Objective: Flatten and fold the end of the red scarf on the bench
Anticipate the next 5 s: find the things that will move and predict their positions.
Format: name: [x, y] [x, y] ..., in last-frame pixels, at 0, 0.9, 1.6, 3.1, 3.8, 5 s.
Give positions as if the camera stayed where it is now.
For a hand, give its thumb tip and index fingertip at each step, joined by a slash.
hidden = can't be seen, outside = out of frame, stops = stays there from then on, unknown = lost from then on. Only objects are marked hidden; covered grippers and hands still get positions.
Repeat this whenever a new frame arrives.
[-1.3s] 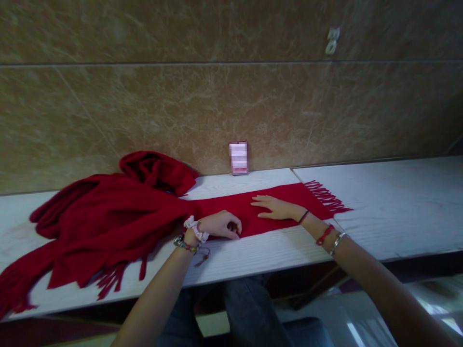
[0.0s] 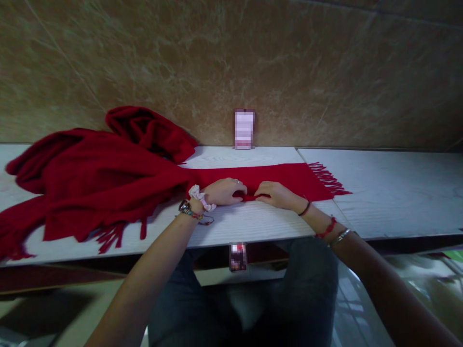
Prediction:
left hand: [241, 198]/[245, 197] [239, 198]/[244, 201] [234, 204]/[246, 207] [244, 206]/[238, 183] [251, 199]/[243, 181] [250, 206]/[245, 182]
right hand: [256, 198]/[253, 199] [262, 198]/[259, 200] [263, 208]/[257, 208] [258, 201]/[253, 181] [257, 202]/[251, 185] [260, 197]/[254, 183]

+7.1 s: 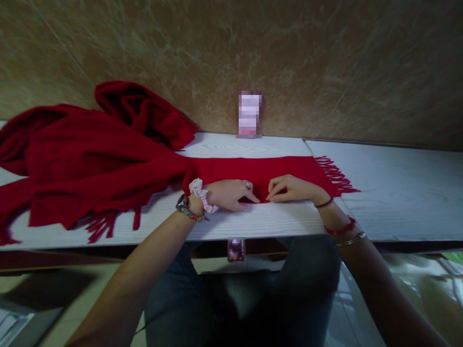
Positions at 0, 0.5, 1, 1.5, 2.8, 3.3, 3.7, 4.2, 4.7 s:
left hand: [248, 206]/[260, 204] [248, 194]/[245, 177] unknown
right hand: [269, 201]/[265, 201] [259, 196]/[252, 180] [257, 190]/[250, 176] [278, 171]/[274, 159] [298, 163]/[298, 156] [283, 171]/[280, 162] [271, 176]/[266, 164] [286, 170]/[282, 162] [287, 170]/[282, 163]

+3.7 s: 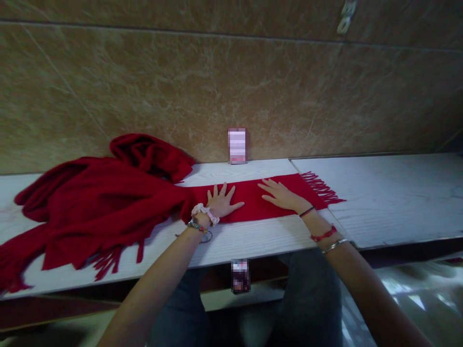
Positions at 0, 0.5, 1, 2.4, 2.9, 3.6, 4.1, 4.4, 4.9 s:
left hand: [244, 202]/[234, 187] [243, 201]/[234, 187] [237, 199]/[236, 192] [230, 216]/[231, 213] [229, 215]/[233, 217] [230, 220]/[234, 222] [225, 219]/[231, 219] [221, 211]/[228, 209] [231, 224]/[235, 218]
right hand: [263, 196]/[259, 185] [278, 189]/[273, 181] [279, 189]/[274, 182] [252, 214]/[246, 213] [252, 214]/[248, 216] [252, 217]/[248, 220] [253, 220]/[249, 222] [253, 216]/[250, 219] [254, 222]/[249, 224]

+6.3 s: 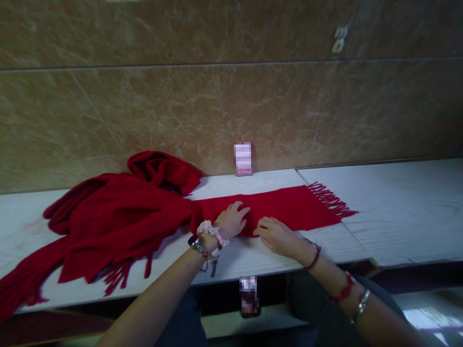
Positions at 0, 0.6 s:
left hand: [244, 219]/[248, 210] [240, 201]/[240, 198]

